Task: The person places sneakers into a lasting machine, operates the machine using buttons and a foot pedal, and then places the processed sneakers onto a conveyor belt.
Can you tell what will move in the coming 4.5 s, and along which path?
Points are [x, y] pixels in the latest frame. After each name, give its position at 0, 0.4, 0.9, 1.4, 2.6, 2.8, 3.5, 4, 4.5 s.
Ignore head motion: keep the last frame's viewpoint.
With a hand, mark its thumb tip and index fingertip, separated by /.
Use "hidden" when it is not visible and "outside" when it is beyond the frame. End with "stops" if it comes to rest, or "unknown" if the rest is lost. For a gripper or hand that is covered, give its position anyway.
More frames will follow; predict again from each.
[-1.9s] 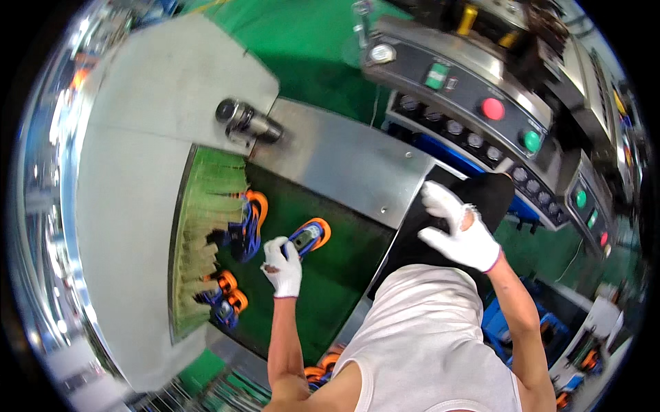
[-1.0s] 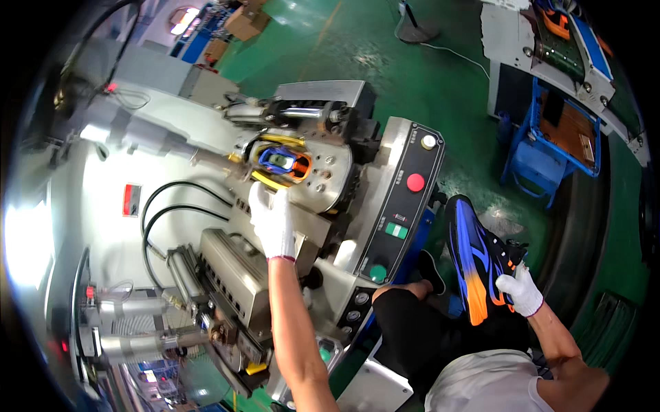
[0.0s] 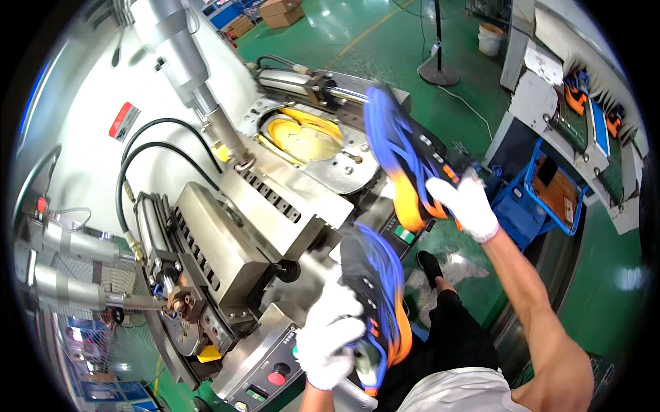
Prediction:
black, blue and orange sneaker: [410, 160] [297, 137] [283, 124] stops
black, blue and orange sneaker: [373, 304] [372, 354] [376, 354] [385, 349] hidden hidden hidden [617, 133] [617, 133]
black, blue and orange sneaker: hidden [171, 298] [171, 298] [171, 298] [171, 298] [171, 298] [171, 298] [171, 298] [191, 295]
black, blue and orange sneaker: outside outside outside outside outside outside outside outside [383, 356]
left hand: [351, 331]/[362, 321] [370, 378]/[377, 364] [371, 365]/[372, 354] [384, 347]/[380, 334] outside outside outside outside/[305, 409] [207, 306]/[185, 302]
right hand: [429, 186]/[438, 167] [297, 141]/[302, 124] [314, 262]/[300, 219] [410, 347]/[413, 298] [559, 212]/[565, 202] [497, 256]/[503, 242] outside/[338, 398] [367, 407]/[353, 388] [415, 376]/[388, 348]

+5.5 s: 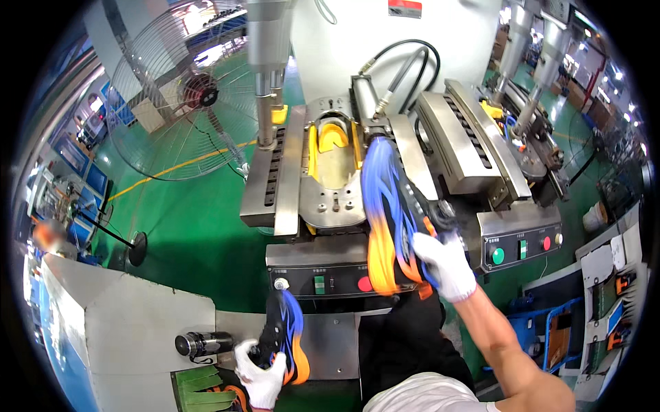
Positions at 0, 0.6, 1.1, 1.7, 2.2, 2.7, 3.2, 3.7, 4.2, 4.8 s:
black, blue and orange sneaker: [284, 335] [273, 343] [301, 352] [464, 351] [605, 301] [610, 294] [617, 288] stops
black, blue and orange sneaker: [397, 216] [344, 160] [341, 155] stops
black, blue and orange sneaker: outside outside outside outside outside outside outside outside [306, 408] [518, 318]
left hand: [276, 357]/[254, 344] [293, 365]/[276, 354] [303, 361]/[288, 344] [437, 329]/[444, 318] [519, 378]/[541, 361] [381, 345]/[380, 332] outside outside [296, 410]/[290, 406] [516, 246]/[531, 218]
right hand: [416, 241]/[416, 216] [339, 156]/[345, 153] [363, 301]/[369, 261] [423, 376]/[451, 333] [599, 301]/[600, 310] [600, 296]/[609, 299] [488, 315]/[497, 303] [474, 284]/[475, 265] [391, 380]/[380, 348] [500, 336]/[494, 323]

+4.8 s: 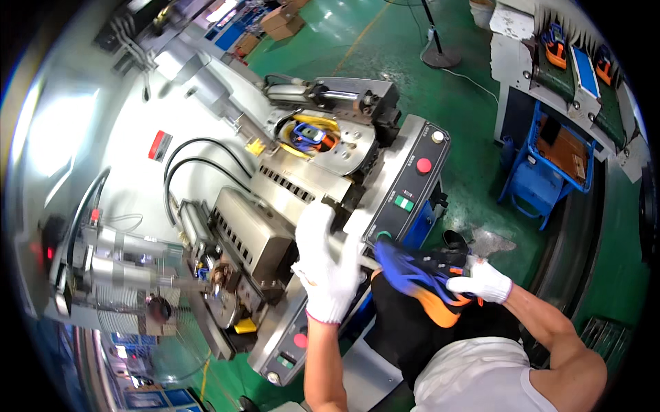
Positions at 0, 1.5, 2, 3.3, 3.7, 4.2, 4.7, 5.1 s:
black, blue and orange sneaker: [311, 137] [370, 326] [368, 325] [616, 123] [607, 105] [602, 81] stops
black, blue and orange sneaker: [425, 280] [298, 137] [285, 147] [288, 129] stops
black, blue and orange sneaker: outside outside outside outside outside outside outside [342, 400]
left hand: [348, 236]/[324, 209] [388, 347]/[386, 329] [390, 341]/[385, 324] [515, 303]/[522, 278] [424, 327]/[420, 318] outside outside [349, 387]/[340, 385]
right hand: [448, 285]/[442, 269] [302, 134]/[315, 123] [298, 157]/[300, 139] [606, 123]/[617, 124] [609, 107]/[613, 104] [475, 241]/[472, 222] [382, 393]/[358, 384] [367, 391]/[353, 376]

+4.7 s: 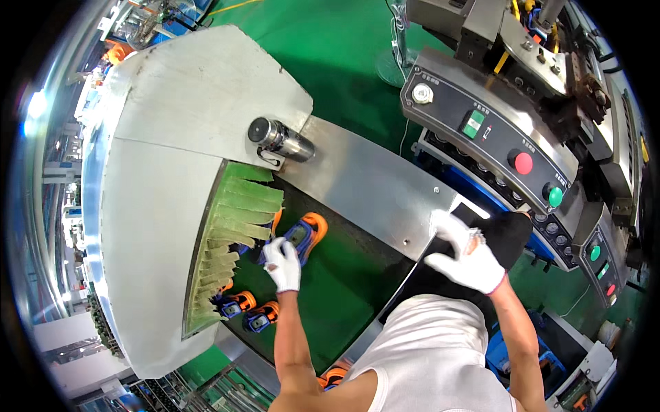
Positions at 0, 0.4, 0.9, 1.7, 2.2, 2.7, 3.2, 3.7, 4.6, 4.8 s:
black, blue and orange sneaker: [536, 21] [536, 21] [542, 55] [500, 53] [368, 181] [363, 171] [370, 198] [569, 326] [585, 397] hidden
black, blue and orange sneaker: [300, 239] [410, 208] [515, 267] [553, 230] [529, 44] [531, 47] [525, 36] [525, 36] hidden hidden
left hand: [286, 244]/[282, 239] [460, 229]/[465, 218] [532, 67]/[524, 46] [457, 68]/[438, 11] [361, 216]/[346, 189] [371, 208]/[356, 184] [378, 190]/[372, 190] [555, 304]/[556, 298] [502, 299]/[516, 288] [460, 254]/[464, 241]
right hand: [432, 262]/[436, 222] [436, 244]/[447, 213] [521, 303]/[525, 270] [548, 265]/[558, 238] [532, 36]/[536, 37] [520, 39]/[522, 47] [498, 211]/[524, 172] [494, 314]/[539, 295] [588, 387]/[582, 391] [572, 371]/[570, 378]

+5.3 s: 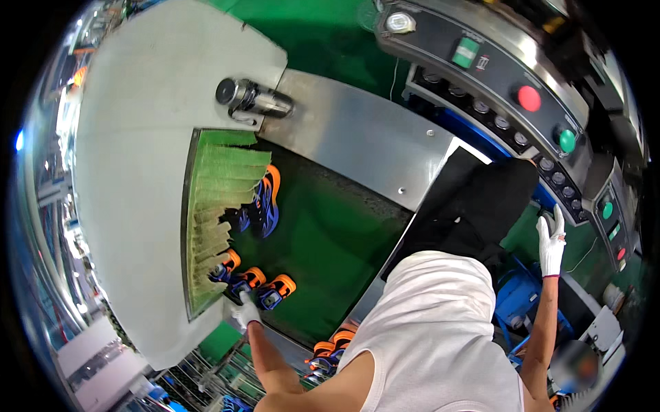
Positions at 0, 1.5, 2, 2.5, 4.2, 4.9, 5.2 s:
black, blue and orange sneaker: hidden hidden [630, 123] hidden [580, 352] [534, 402] hidden
black, blue and orange sneaker: [275, 291] [502, 235] [482, 241] [597, 244] hidden hidden hidden
right hand: [544, 219]/[557, 205] [551, 293]/[558, 278] [543, 283]/[543, 268] [607, 264]/[607, 260] [526, 309]/[554, 319] [539, 399]/[531, 403] [537, 366]/[535, 371]

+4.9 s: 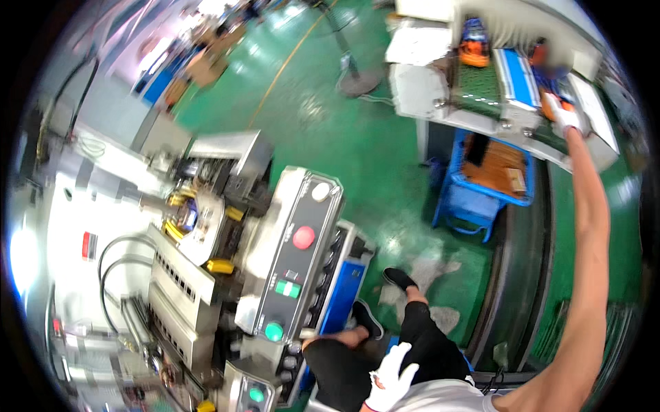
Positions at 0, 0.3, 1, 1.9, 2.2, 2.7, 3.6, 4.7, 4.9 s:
black, blue and orange sneaker: [555, 93] hidden hidden hidden hidden hidden [540, 63] stops
black, blue and orange sneaker: hidden hidden [172, 369] [172, 369] [188, 360] [176, 390] outside [334, 395] [363, 379]
black, blue and orange sneaker: hidden outside outside outside [280, 392] [247, 403] [190, 356] [172, 386] hidden
left hand: [415, 364]/[407, 345] [337, 406]/[333, 403] outside [206, 393]/[187, 389] [192, 351]/[176, 355] [183, 400]/[168, 400] outside [318, 383]/[315, 378] [353, 353]/[345, 340]
right hand: [550, 94]/[557, 95] [522, 155]/[528, 145] [328, 371]/[310, 360] [337, 403]/[317, 381] [343, 402]/[328, 366] [312, 398]/[297, 365] [190, 348]/[193, 340] [362, 411]/[337, 377] [379, 395]/[377, 352]

